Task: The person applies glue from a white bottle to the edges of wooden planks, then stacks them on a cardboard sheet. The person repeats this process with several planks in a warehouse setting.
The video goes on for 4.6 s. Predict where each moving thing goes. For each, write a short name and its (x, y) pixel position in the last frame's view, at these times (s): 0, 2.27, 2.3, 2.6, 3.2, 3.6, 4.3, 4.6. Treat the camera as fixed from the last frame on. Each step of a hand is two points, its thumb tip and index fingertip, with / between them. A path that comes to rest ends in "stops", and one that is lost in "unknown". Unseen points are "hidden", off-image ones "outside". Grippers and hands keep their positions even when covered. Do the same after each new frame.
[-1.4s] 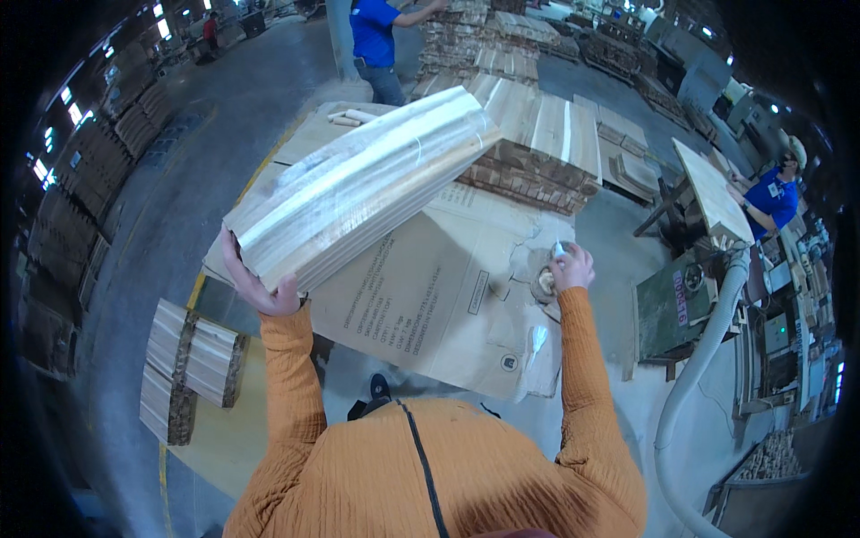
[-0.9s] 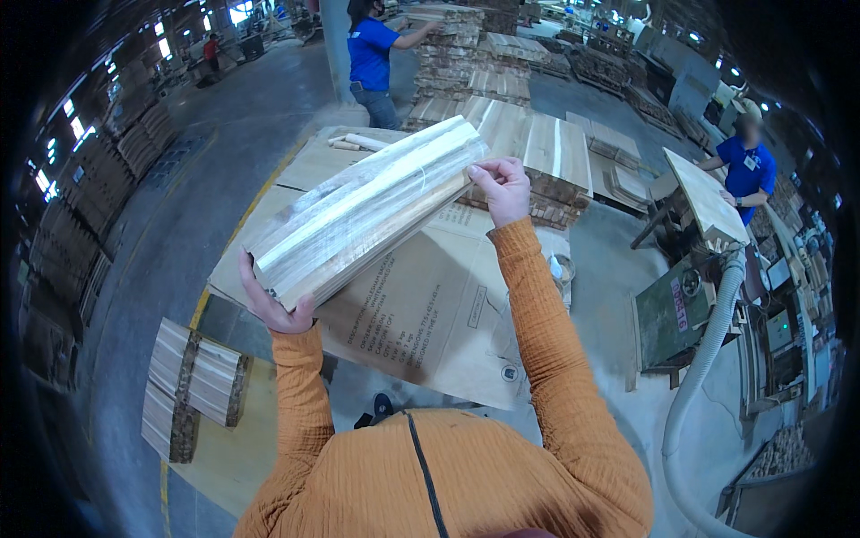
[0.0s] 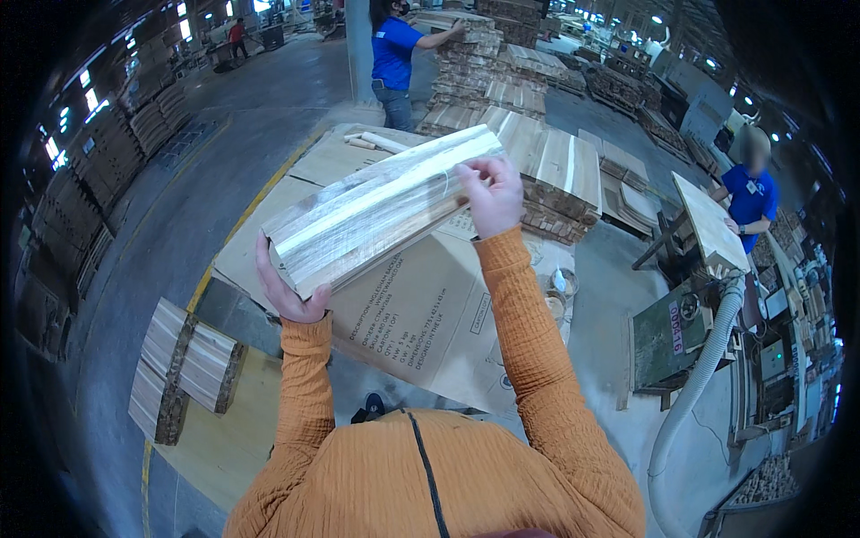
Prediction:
white glue bottle: hidden (540, 369) (543, 366) (566, 277) (510, 163) (519, 170) (519, 183) (540, 192)
right hand: (459, 170)/(465, 171) (540, 371)/(538, 361) (540, 372)/(540, 362) (563, 285)/(567, 278) (512, 169)/(506, 152) (516, 176)/(510, 166) (515, 189)/(511, 172) (534, 195)/(529, 185)

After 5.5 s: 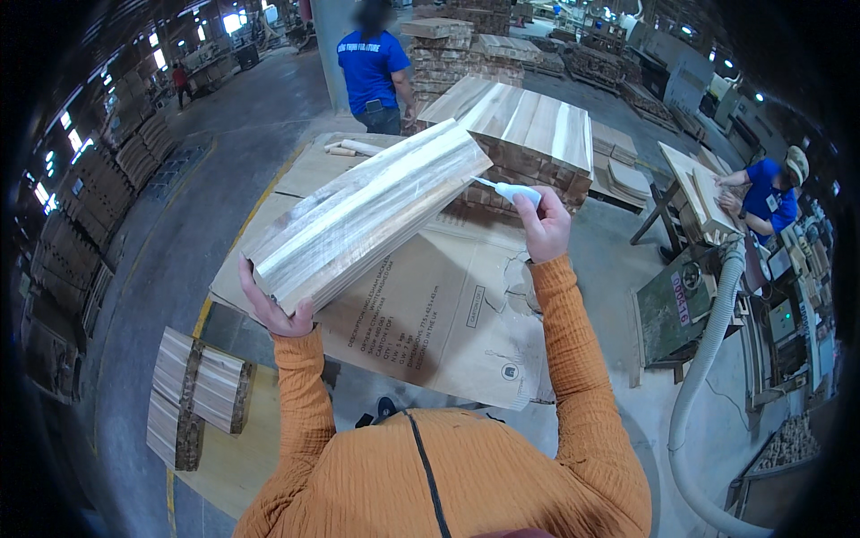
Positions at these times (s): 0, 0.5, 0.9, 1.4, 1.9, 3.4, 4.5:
white glue bottle: (516, 194) (513, 189) (514, 189) (514, 191) (513, 193) (515, 164) (514, 165)
right hand: (518, 196)/(520, 194) (515, 189)/(518, 189) (517, 188)/(520, 190) (518, 190)/(521, 191) (518, 191)/(521, 192) (520, 161)/(523, 164) (519, 161)/(521, 165)

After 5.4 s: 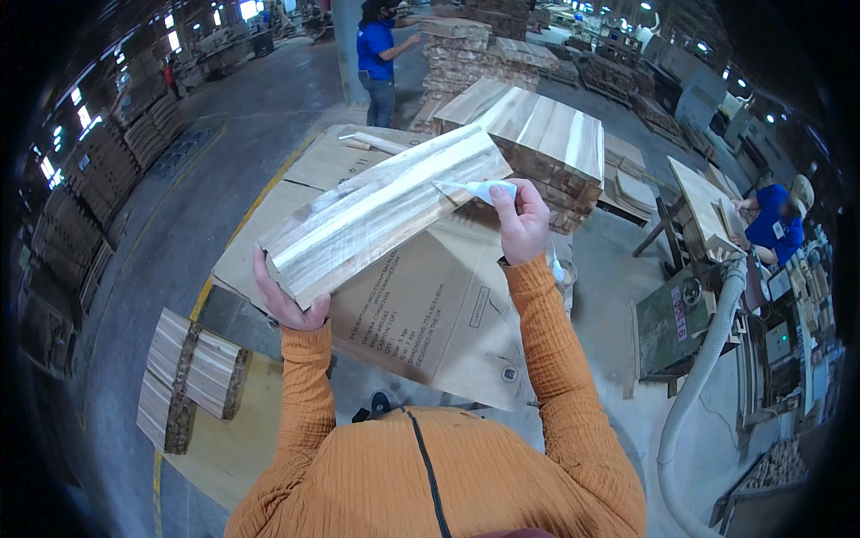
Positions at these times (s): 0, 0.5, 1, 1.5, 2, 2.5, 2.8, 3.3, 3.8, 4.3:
white glue bottle: (489, 191) (488, 191) (491, 191) (519, 219) (499, 226) (493, 225) (492, 178) (450, 184) (472, 183) (478, 220)
right hand: (496, 187)/(496, 189) (495, 186)/(495, 191) (496, 185)/(495, 188) (530, 220)/(520, 217) (508, 229)/(506, 224) (495, 228)/(493, 228) (484, 193)/(485, 189) (444, 197)/(455, 193) (465, 191)/(477, 190) (476, 231)/(477, 218)

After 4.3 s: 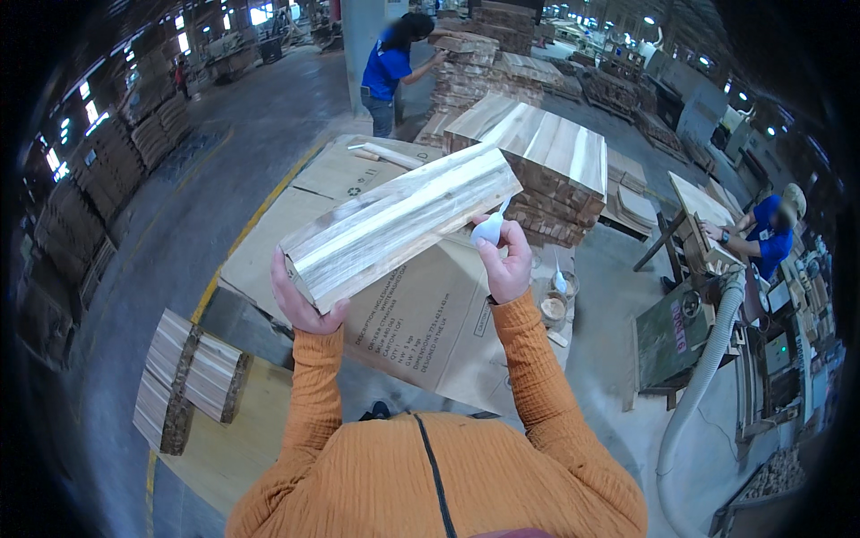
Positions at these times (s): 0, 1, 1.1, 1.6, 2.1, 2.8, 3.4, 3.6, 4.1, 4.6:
stack of wooden planks: (398, 226) (405, 230) (407, 231) (416, 259) (417, 279) (409, 264) stops
white glue bottle: (488, 230) (510, 232) (536, 237) (564, 333) (557, 354) stops
left hand: (348, 299)/(281, 251) (352, 310)/(280, 259) (354, 314)/(281, 261) (359, 346)/(284, 284) (356, 369)/(290, 297) (346, 352)/(280, 287) (347, 349)/(277, 283) (345, 349)/(278, 283) (350, 361)/(286, 295) (344, 350)/(283, 288)
right hand: (486, 240)/(487, 228) (516, 238)/(516, 235) (540, 244)/(539, 241) (556, 338)/(561, 335) (550, 360)/(557, 359) (548, 362)/(555, 363) (547, 364)/(554, 362) (546, 364)/(553, 362) (543, 366)/(552, 359) (561, 365)/(575, 350)

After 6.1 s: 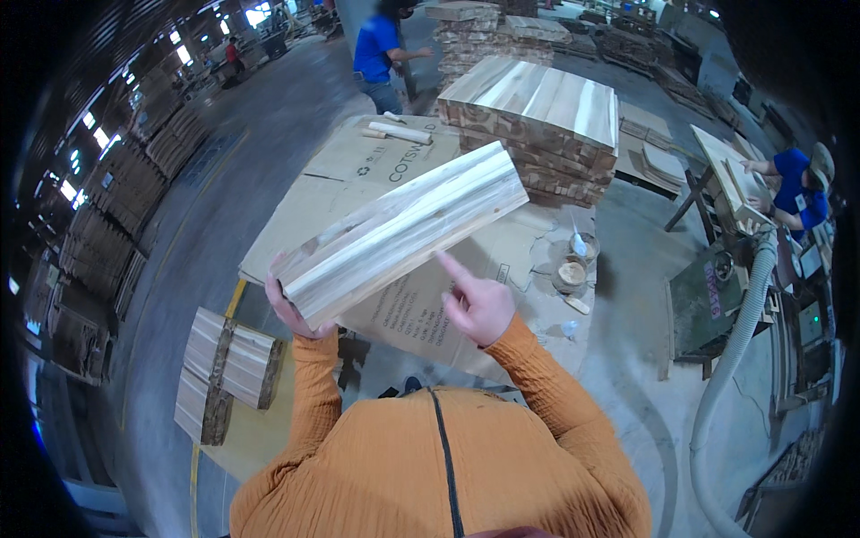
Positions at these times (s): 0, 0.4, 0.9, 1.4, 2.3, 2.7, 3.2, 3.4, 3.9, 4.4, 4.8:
stack of wooden planks: (399, 233) (402, 233) (380, 266) (386, 294) (378, 314) (352, 309) (329, 318) (281, 327) (208, 374) (232, 399) (243, 390)
left hand: (337, 323)/(272, 267) (336, 324)/(270, 270) (339, 375)/(299, 311) (329, 323)/(353, 317) (287, 312)/(319, 320) (318, 277)/(338, 284) (305, 293)/(317, 292) (265, 317)/(283, 311) (216, 400)/(232, 398) (248, 439)/(263, 442) (267, 431)/(279, 424)
right hand: (454, 293)/(452, 248) (547, 220)/(538, 209) (535, 222)/(514, 211) (551, 261)/(539, 255) (495, 318)/(483, 314) (498, 310)/(491, 310) (461, 306)/(461, 305) (404, 313)/(412, 309) (246, 344)/(262, 340) (262, 362)/(268, 364) (256, 361)/(262, 360)

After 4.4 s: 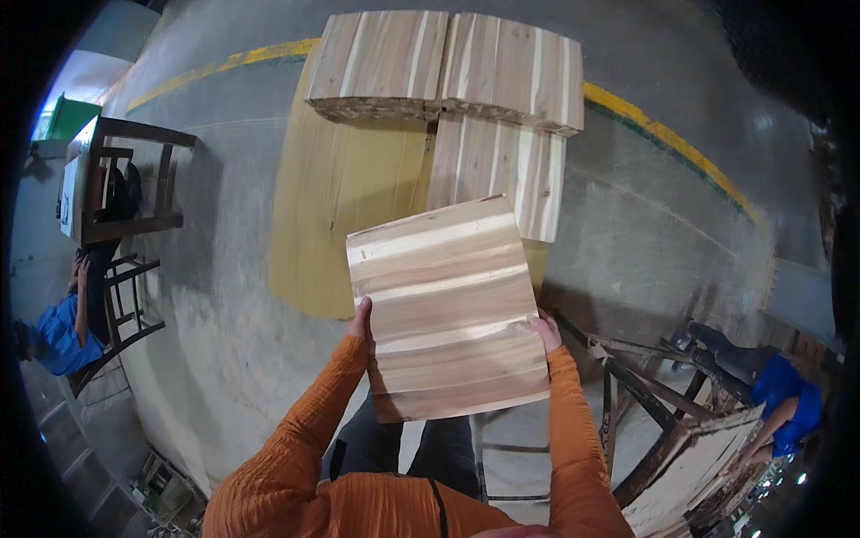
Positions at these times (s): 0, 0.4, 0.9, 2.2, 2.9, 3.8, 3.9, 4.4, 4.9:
stack of wooden planks: (449, 308) (463, 262) (477, 221) (504, 171) (513, 172) stops
left hand: (367, 296)/(372, 296) (393, 284)/(411, 284) (437, 266)/(448, 264) (428, 203)/(408, 202) (419, 390)/(424, 366) outside outside (617, 533)/(616, 530) (679, 527)/(671, 526)
right hand: (531, 318)/(523, 304) (519, 242)/(518, 232) (522, 179)/(528, 163) (558, 236)/(572, 253) (481, 420)/(490, 410) outside outside outside outside

